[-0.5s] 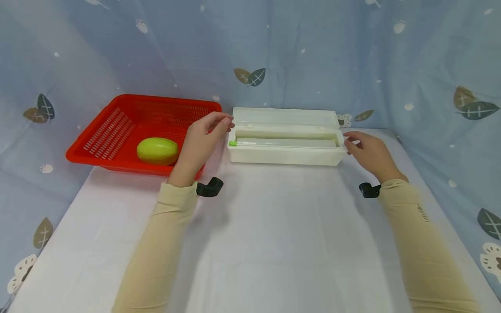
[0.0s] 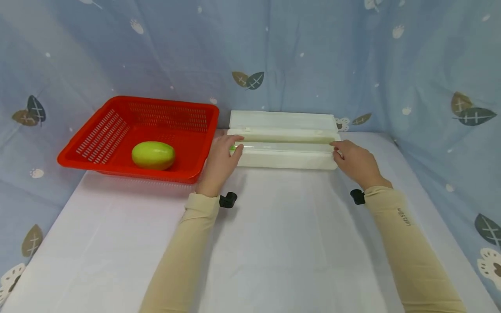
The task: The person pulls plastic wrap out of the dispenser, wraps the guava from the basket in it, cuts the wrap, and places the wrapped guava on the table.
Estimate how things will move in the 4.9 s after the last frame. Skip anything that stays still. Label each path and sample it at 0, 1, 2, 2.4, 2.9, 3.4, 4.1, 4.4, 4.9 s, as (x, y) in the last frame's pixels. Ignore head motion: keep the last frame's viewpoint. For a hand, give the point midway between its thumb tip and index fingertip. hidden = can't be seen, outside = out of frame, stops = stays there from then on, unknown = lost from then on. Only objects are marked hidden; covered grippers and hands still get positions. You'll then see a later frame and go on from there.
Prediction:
right hand: (333, 149) (329, 150) (333, 144) (334, 143) (330, 147) (334, 142) (338, 137) (340, 134) (344, 131)

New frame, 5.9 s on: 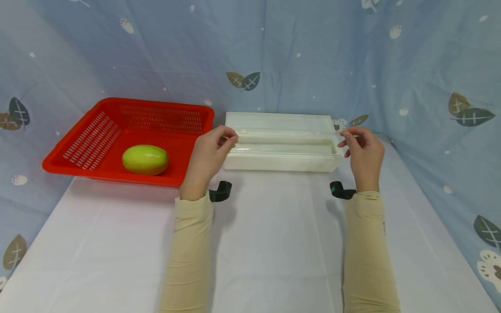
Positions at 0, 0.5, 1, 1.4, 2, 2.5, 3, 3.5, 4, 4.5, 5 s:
left hand: (234, 138) (234, 136) (233, 134) (233, 133) (232, 132) (231, 131) (230, 129) (230, 128) (229, 126) (227, 126) (226, 124)
right hand: (346, 131) (352, 127) (357, 125) (359, 124) (364, 123) (367, 123) (366, 123) (365, 123) (364, 123) (373, 121) (377, 121)

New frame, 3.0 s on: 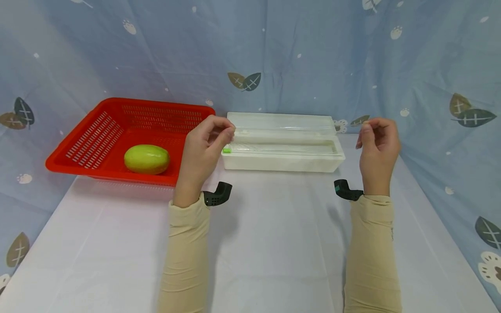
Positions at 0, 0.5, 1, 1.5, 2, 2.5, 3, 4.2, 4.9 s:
left hand: (231, 129) (230, 127) (229, 126) (228, 125) (226, 123) (226, 123) (227, 123) (220, 117) (219, 117)
right hand: (366, 123) (365, 123) (364, 124) (373, 122) (377, 121) (371, 120) (365, 120) (378, 118) (399, 117)

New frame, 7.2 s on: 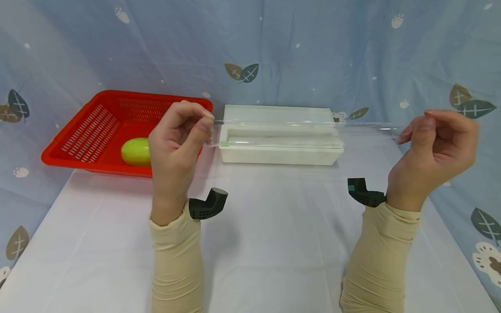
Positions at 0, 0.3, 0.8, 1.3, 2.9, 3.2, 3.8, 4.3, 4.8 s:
clear plastic wrap sheet: (300, 132) (301, 134) (301, 136) (302, 143) (295, 195) (293, 200) (282, 213) (284, 218) (283, 222)
left hand: (207, 119) (210, 119) (203, 120) (193, 125) (220, 229) (228, 241) (231, 271) (226, 283) (227, 296)
right hand: (429, 112) (432, 113) (443, 117) (462, 130) (427, 177) (387, 216) (352, 258) (344, 285) (340, 285)

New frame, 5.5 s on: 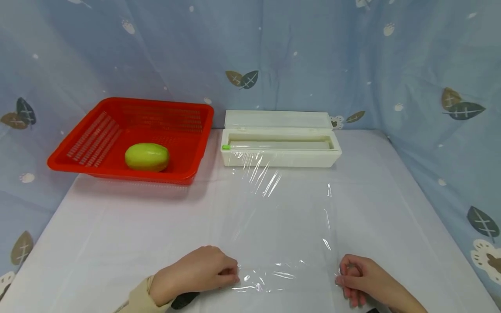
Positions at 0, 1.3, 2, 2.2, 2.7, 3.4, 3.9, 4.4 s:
left hand: (232, 286) (223, 196) (136, 146) (138, 145) (144, 143) (154, 149) (158, 152) (162, 157)

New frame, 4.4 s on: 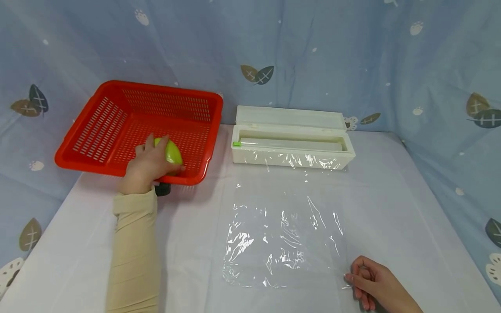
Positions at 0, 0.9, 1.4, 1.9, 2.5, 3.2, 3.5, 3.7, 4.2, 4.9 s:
green guava: (166, 155) (168, 158) (170, 155) (170, 141) (168, 131) (185, 123) (211, 129) (242, 146) (278, 187) (285, 208)
left hand: (172, 152) (173, 152) (174, 145) (170, 132) (167, 121) (187, 116) (217, 127) (250, 145) (287, 190) (292, 214)

